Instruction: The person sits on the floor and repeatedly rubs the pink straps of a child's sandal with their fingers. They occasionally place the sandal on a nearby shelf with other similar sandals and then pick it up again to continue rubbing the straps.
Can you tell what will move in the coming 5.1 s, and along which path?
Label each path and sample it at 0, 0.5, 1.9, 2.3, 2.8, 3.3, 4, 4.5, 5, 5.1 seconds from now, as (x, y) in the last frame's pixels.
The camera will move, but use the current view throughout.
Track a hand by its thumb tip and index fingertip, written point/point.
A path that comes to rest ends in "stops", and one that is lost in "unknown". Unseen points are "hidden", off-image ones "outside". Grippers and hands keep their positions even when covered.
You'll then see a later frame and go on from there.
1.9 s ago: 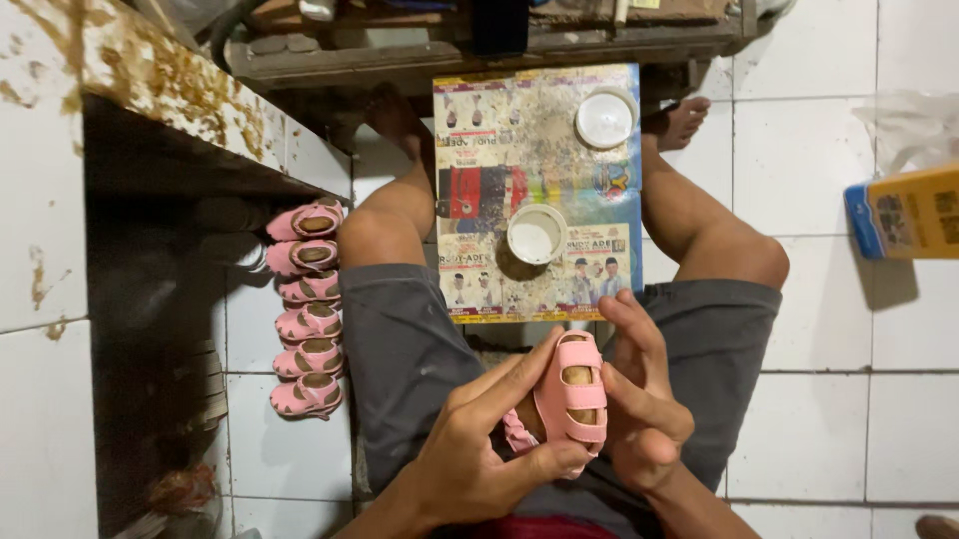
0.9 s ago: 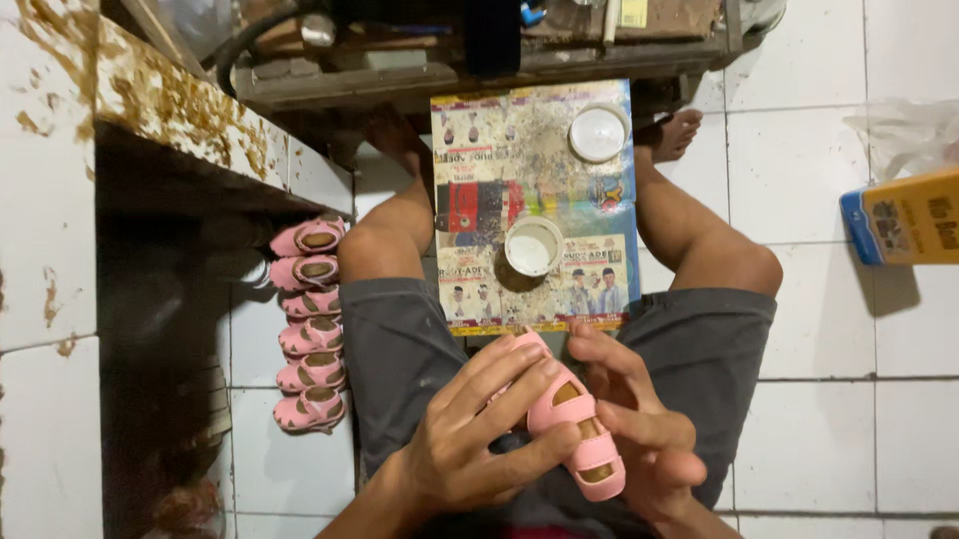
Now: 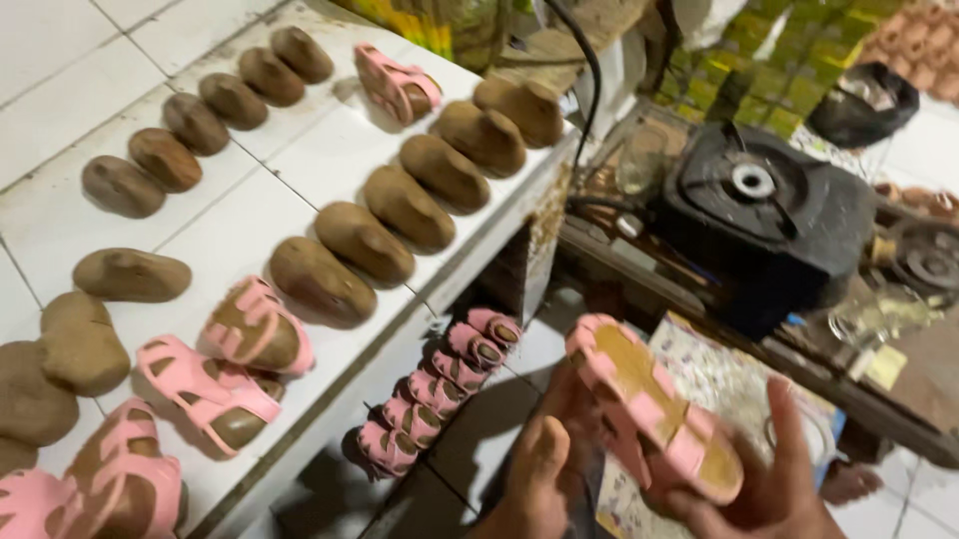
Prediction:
pink child's sandal on a last: (653, 410) (455, 38) hidden hidden hidden hidden hidden hidden hidden hidden
pink child's sandal on a last: (475, 346) hidden (471, 345) (473, 364) outside outside outside outside outside outside
left hand: (561, 422)/(589, 351) (444, 334)/(423, 354) (492, 315)/(475, 321) (480, 343)/(493, 331) outside outside outside outside outside outside
right hand: (675, 491)/(784, 381) (465, 63)/outside outside (676, 498)/(696, 468) outside outside outside outside outside outside

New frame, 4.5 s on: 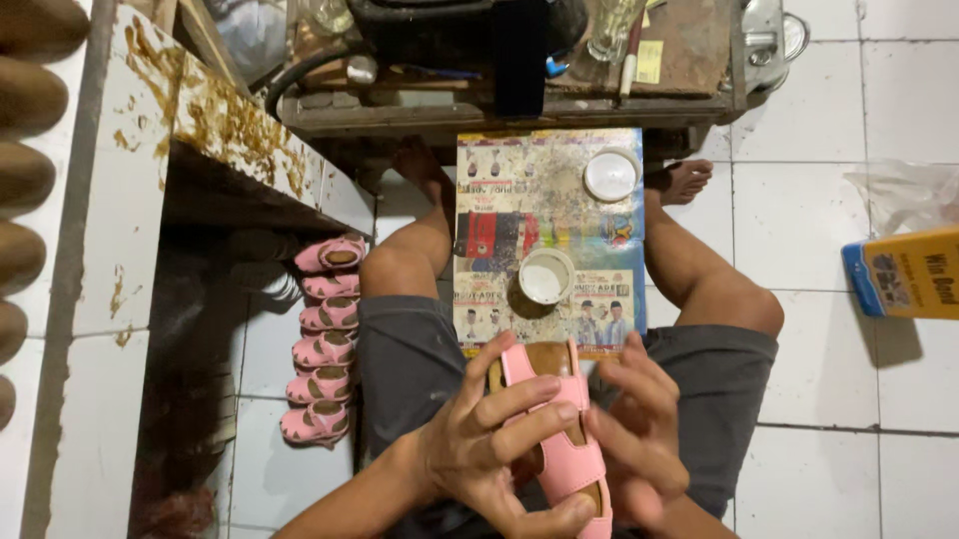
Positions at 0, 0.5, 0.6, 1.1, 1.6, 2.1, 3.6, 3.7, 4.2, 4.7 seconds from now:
pink child's sandal on a last: (557, 437) (562, 444) (562, 442) (558, 438) (550, 431) (555, 434) (513, 358) (523, 361) (542, 373) (572, 390)
left hand: (583, 502)/(584, 510) (583, 518)/(592, 523) (583, 517)/(589, 518) (585, 497)/(583, 504) (576, 464)/(572, 480) (574, 463)/(569, 474) (521, 371)/(512, 355) (532, 374)/(524, 355) (540, 387)/(551, 354) (567, 419)/(566, 337)
right hand: (662, 494)/(591, 399) (687, 504)/(611, 425) (670, 510)/(593, 427) (641, 497)/(580, 413) (651, 538)/(593, 444) (659, 512)/(584, 424) (633, 421)/(571, 361) (617, 429)/(546, 364) (647, 454)/(582, 380) (654, 466)/(609, 389)

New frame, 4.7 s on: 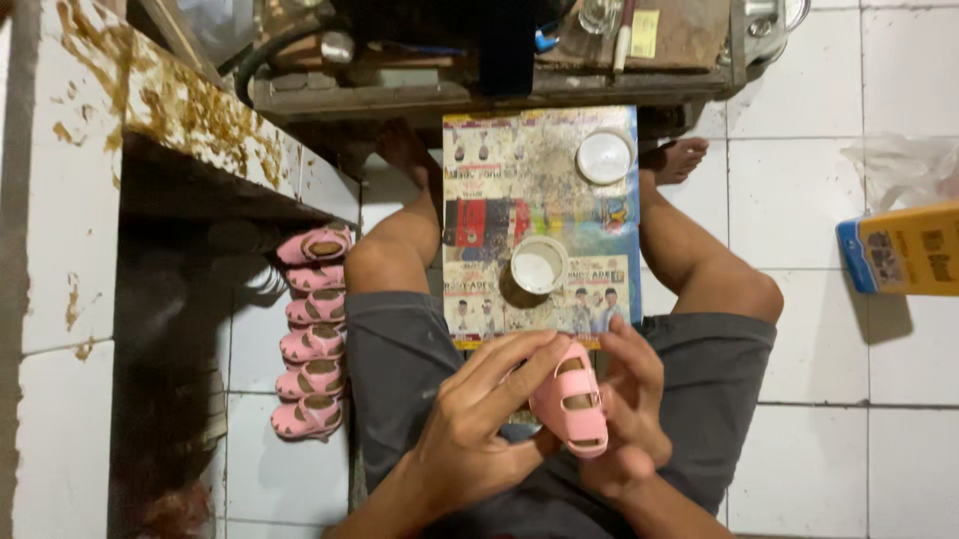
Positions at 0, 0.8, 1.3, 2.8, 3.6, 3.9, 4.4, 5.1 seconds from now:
pink child's sandal on a last: (569, 397) (564, 394) (560, 427) (544, 372) (555, 388) (548, 376) (473, 342) (526, 357)
left hand: (565, 426)/(563, 343) (584, 458)/(565, 335) (582, 445)/(591, 392) (538, 339)/(564, 351) (546, 333)/(582, 353) (535, 326)/(578, 331) (439, 313)/(481, 318) (520, 339)/(539, 312)
right hand: (658, 475)/(610, 396) (656, 438)/(588, 361) (661, 419)/(591, 348) (640, 515)/(588, 415) (632, 490)/(580, 411) (602, 512)/(573, 425) (539, 290)/(546, 261) (608, 419)/(552, 359)

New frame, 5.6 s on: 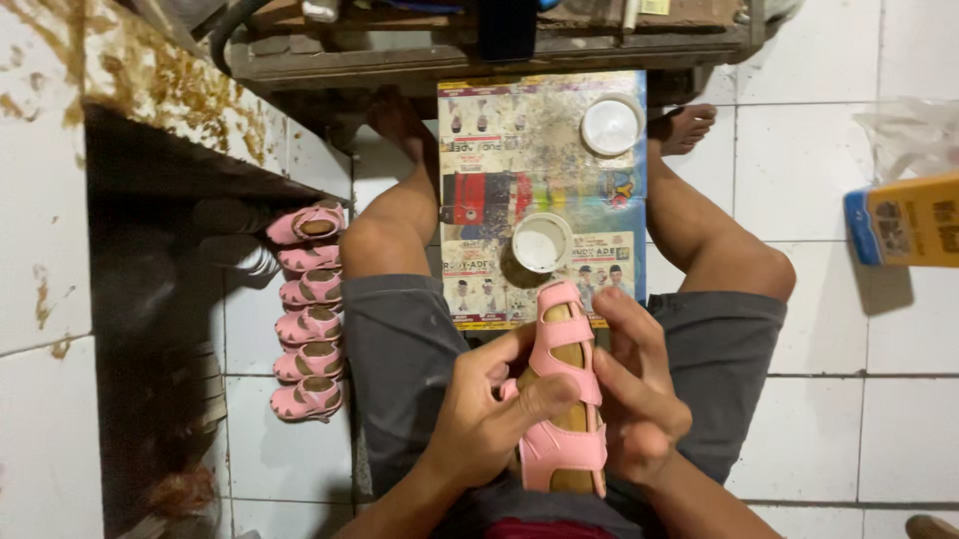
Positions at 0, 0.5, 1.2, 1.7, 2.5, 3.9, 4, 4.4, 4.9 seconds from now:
pink child's sandal on a last: (562, 392) (573, 422) (603, 405) (616, 414) (605, 411) (543, 365) (524, 345) (507, 325) (506, 364)
left hand: (562, 382)/(574, 337) (593, 432)/(596, 369) (632, 481)/(607, 338) (621, 471)/(613, 342) (602, 427)/(612, 372) (495, 294)/(561, 316) (478, 295)/(541, 302) (453, 282)/(515, 277) (453, 313)/(522, 313)
right hand: (655, 443)/(587, 364) (680, 446)/(603, 358) (737, 480)/(647, 392) (759, 479)/(664, 404) (708, 462)/(634, 393) (562, 467)/(537, 351) (553, 500)/(524, 378) (529, 529)/(507, 395) (594, 517)/(532, 422)

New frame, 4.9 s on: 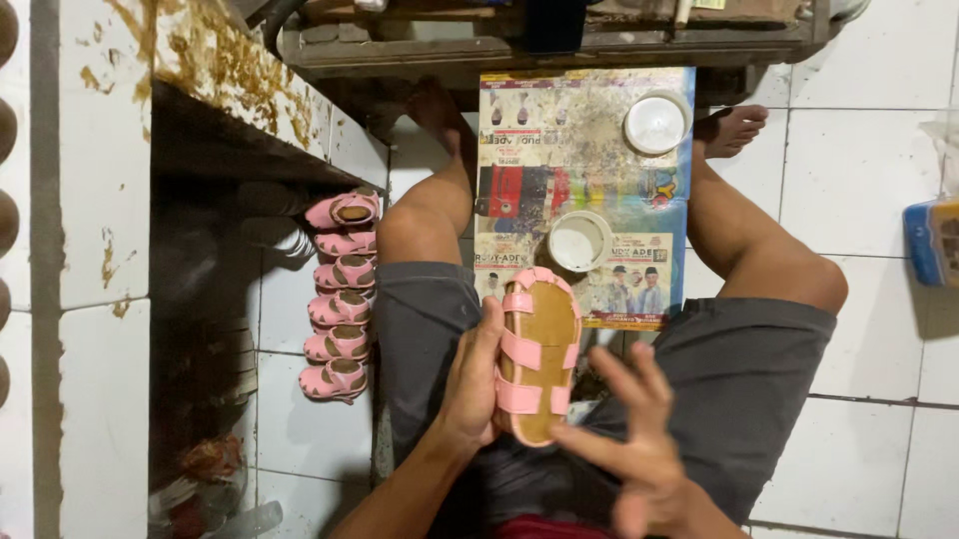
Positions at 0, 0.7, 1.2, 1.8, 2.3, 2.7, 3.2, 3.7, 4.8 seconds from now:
pink child's sandal on a last: (536, 356) (591, 417) (590, 402) (611, 401) (605, 404) (516, 358) (420, 293) outside outside
left hand: (487, 301)/(556, 306) (590, 403)/(604, 348) (617, 458)/(585, 329) (608, 447)/(611, 354) (593, 431)/(608, 389) (459, 297)/(525, 285) (253, 359)/(267, 346) (93, 417)/(100, 476) (372, 157)/(375, 164)
right hand: (621, 516)/(560, 416) (669, 442)/(619, 348) (726, 461)/(649, 372) (729, 470)/(650, 392) (754, 456)/(634, 385) (540, 495)/(598, 325) (451, 291)/(365, 229) outside (710, 169)/(732, 117)

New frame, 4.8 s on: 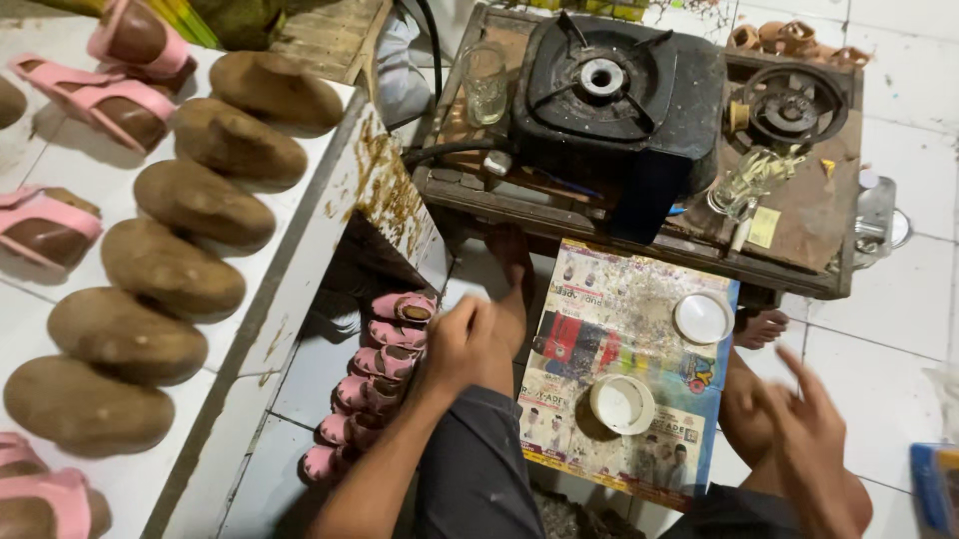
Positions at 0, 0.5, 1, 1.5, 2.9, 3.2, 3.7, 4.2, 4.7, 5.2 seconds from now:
pink child's sandal on a last: (405, 307) (405, 307) (405, 307) (405, 307) (398, 310) (374, 354) outside outside stops
small bottle with a white cap: (496, 165) (497, 167) (616, 328) (495, 176) (494, 160) stops
left hand: (488, 300)/(486, 304) (521, 156)/(489, 135) (615, 341)/(624, 295) (520, 168)/(492, 156) (382, 289)/(391, 280) (348, 346)/(375, 314) outside outside outside outside
right hand: (758, 382)/(778, 343) (725, 414)/(760, 384) (632, 332)/(674, 292) (656, 286)/(668, 242) (624, 442)/(633, 400) (614, 425)/(626, 396) outside/(690, 476) outside outside outside

